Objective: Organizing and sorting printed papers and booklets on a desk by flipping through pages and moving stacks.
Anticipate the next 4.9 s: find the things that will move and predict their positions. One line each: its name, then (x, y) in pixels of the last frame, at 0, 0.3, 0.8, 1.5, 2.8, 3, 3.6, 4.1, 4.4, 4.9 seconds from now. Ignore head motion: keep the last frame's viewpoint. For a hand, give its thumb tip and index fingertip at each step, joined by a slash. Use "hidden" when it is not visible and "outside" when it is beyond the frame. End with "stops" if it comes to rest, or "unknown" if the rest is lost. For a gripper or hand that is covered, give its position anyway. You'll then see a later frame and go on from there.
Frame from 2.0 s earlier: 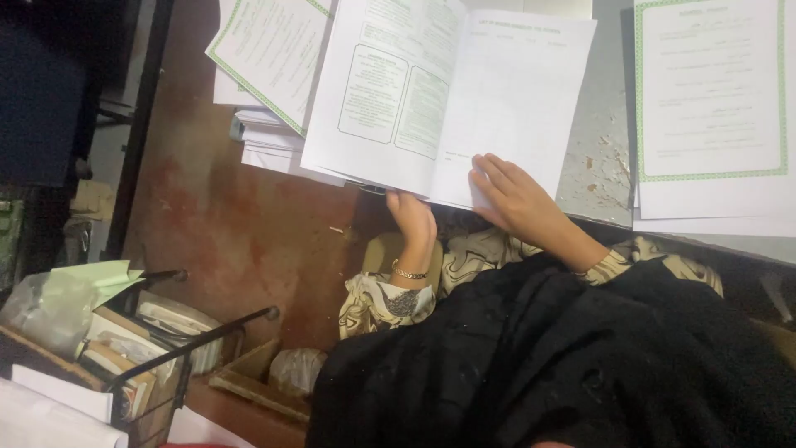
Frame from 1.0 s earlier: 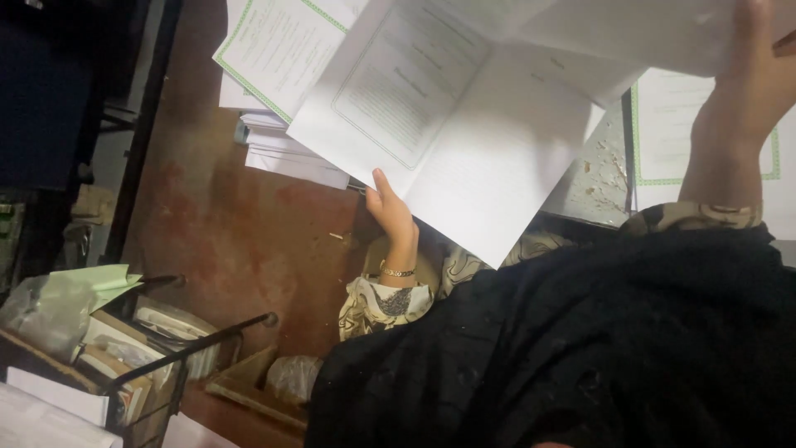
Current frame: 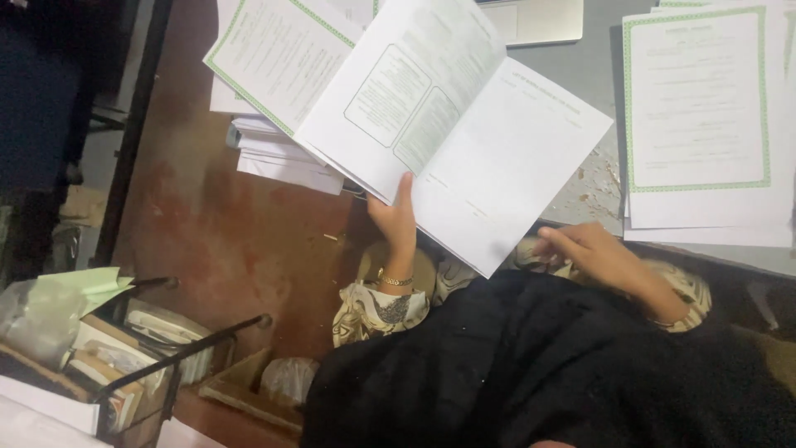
green-bordered folded booklet: (458, 127) (480, 139) (536, 161) (721, 112) hidden hidden hidden hidden hidden hidden
stack of green-bordered booklets: (704, 118) (704, 118) (704, 118) (786, 118) (624, 175) (626, 176) (621, 135) (582, 159) (578, 154) (579, 162)
left hand: (415, 173)/(389, 170) (432, 196)/(428, 197) (472, 251)/(500, 227) (630, 138)/(608, 112) (572, 217)/(558, 213) (539, 220)/(532, 212) (468, 191)/(460, 178) (459, 169)/(443, 132) (455, 162)/(453, 143) (460, 157)/(445, 136)
right hand: (534, 229)/(538, 260) (525, 230)/(518, 234) (580, 206)/(585, 196) (787, 178)/outside (652, 211)/(648, 203) (639, 230)/(654, 209) (661, 184)/(674, 168) (663, 172)/(699, 109) (637, 158)/(652, 146) (630, 168)/(684, 127)

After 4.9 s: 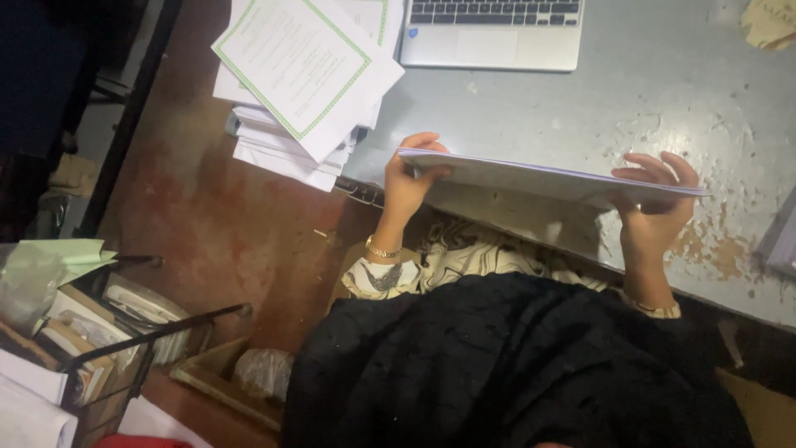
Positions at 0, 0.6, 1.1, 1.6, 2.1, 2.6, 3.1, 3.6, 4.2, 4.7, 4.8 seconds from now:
stack of green-bordered booklets: (550, 177) (551, 163) (548, 163) (548, 160) (546, 171) (553, 144) (537, 155) (557, 213) (601, 184) (610, 166) (614, 167)
left hand: (450, 164)/(438, 142) (452, 168)/(437, 177) (450, 168)/(439, 158) (451, 168)/(442, 155) (453, 156)/(449, 155) (453, 159)/(437, 151) (456, 185)/(441, 172) (490, 208)/(479, 197) (480, 182)/(486, 181) (515, 204)/(518, 196) (489, 184)/(510, 182)
right hand: (609, 190)/(662, 157) (596, 183)/(609, 179) (583, 190)/(599, 182) (583, 194)/(597, 186) (591, 184)/(602, 175) (589, 185)/(600, 181) (600, 220)/(623, 233) (617, 274)/(611, 269) outside/(710, 187) (604, 226)/(608, 207) (617, 229)/(617, 210)

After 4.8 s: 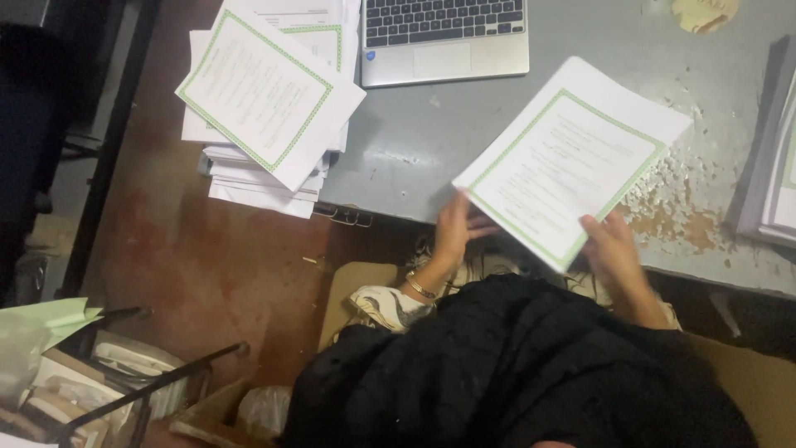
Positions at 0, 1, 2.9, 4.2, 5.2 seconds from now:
stack of green-bordered booklets: (572, 162) (517, 187) hidden hidden hidden
bundle of green-bordered printed sheets: (269, 95) (269, 95) (273, 111) (363, 125) (479, 169)
left hand: (458, 192)/(479, 188) (462, 199)/(443, 189) (270, 171)/(258, 167) (302, 162)/(283, 161) (418, 182)/(393, 152)
right hand: (584, 219)/(583, 202) (573, 233)/(583, 221) (581, 134)/(588, 113) (445, 151)/(456, 124) (393, 167)/(386, 143)

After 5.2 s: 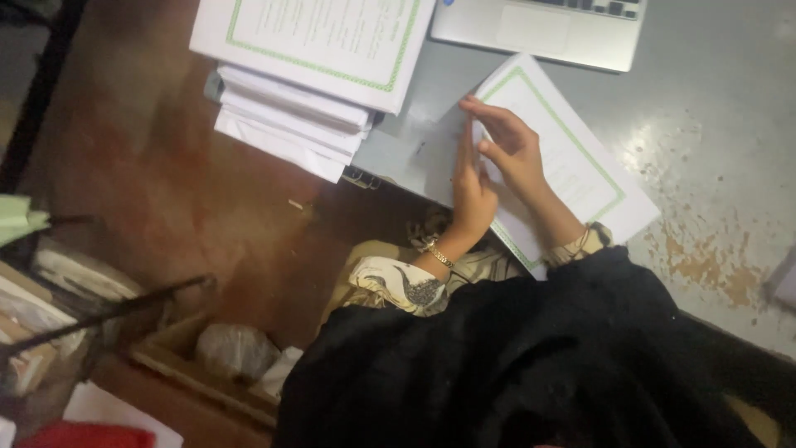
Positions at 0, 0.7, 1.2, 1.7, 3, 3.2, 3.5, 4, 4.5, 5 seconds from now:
bundle of green-bordered printed sheets: (560, 162) (554, 151) stops
right hand: (478, 142)/(473, 109) (484, 132)/(470, 116) (469, 138)/(467, 116) (483, 131)/(468, 116) (473, 136)/(467, 118) (491, 132)/(475, 108) (475, 136)/(467, 119) (481, 135)/(466, 114) (487, 133)/(490, 97) (476, 136)/(502, 88)

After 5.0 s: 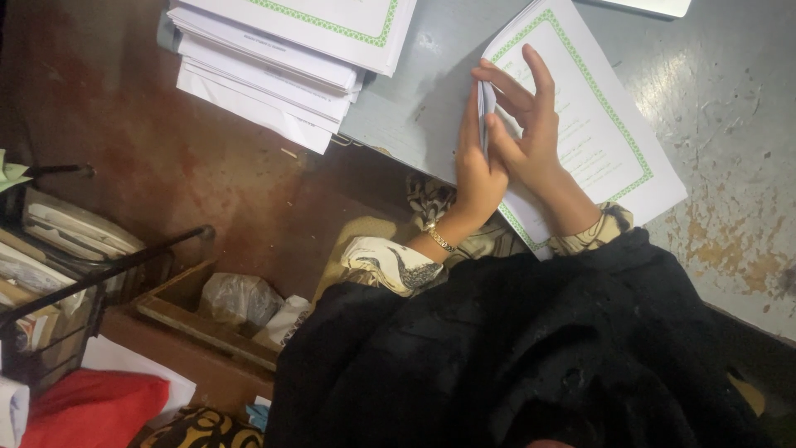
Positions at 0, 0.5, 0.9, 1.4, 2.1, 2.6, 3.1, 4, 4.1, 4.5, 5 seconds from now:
bundle of green-bordered printed sheets: (578, 127) (579, 126) (579, 126) (582, 128) (606, 173) (629, 192) (627, 252) (627, 252) (627, 252) (627, 252) (633, 213)
thin batch of green-bordered printed sheets: hidden hidden hidden hidden hidden (457, 119) (386, 236) outside outside outside outside
left hand: (498, 125)/(475, 82) (504, 125)/(475, 83) (506, 126)/(475, 83) (517, 132)/(482, 82) (520, 138)/(513, 130) (376, 126)/(384, 120) (279, 237)/(293, 236) (340, 78)/(319, 39) (364, 65)/(341, 25) (377, 61)/(380, 49) (520, 130)/(502, 75)
right hand: (488, 112)/(526, 52) (498, 109)/(519, 57) (484, 112)/(481, 85) (517, 104)/(529, 56) (548, 129)/(563, 95) (549, 126)/(563, 81) (560, 243)/(604, 152) (375, 3)/outside (378, 12)/outside (637, 205)/(618, 203) (638, 244)/(682, 214)

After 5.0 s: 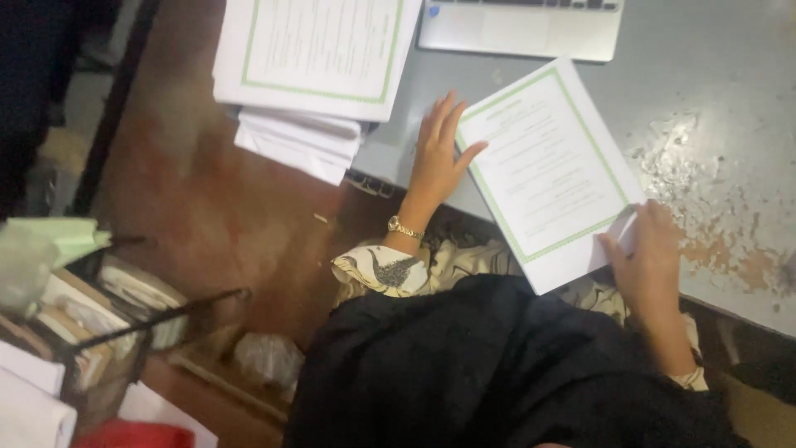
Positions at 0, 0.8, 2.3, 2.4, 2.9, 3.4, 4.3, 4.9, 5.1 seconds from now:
bundle of green-bordered printed sheets: (553, 174) (609, 212) (585, 156) (583, 149) (547, 144) (546, 130) (531, 105) (561, 103) (577, 115)
left hand: (484, 146)/(464, 106) (510, 182)/(481, 142) (498, 155)/(487, 142) (511, 169)/(503, 157) (478, 143)/(468, 124) (481, 152)/(485, 120) (523, 177)/(532, 157) (527, 182)/(526, 153) (517, 178)/(512, 144)
right hand: (607, 237)/(639, 206) (641, 267)/(655, 301) (595, 223)/(598, 221) (587, 216)/(593, 208) (584, 220)/(610, 183) (573, 222)/(598, 195) (599, 57)/(620, 27) (554, 149)/(554, 138) (543, 192)/(534, 169)

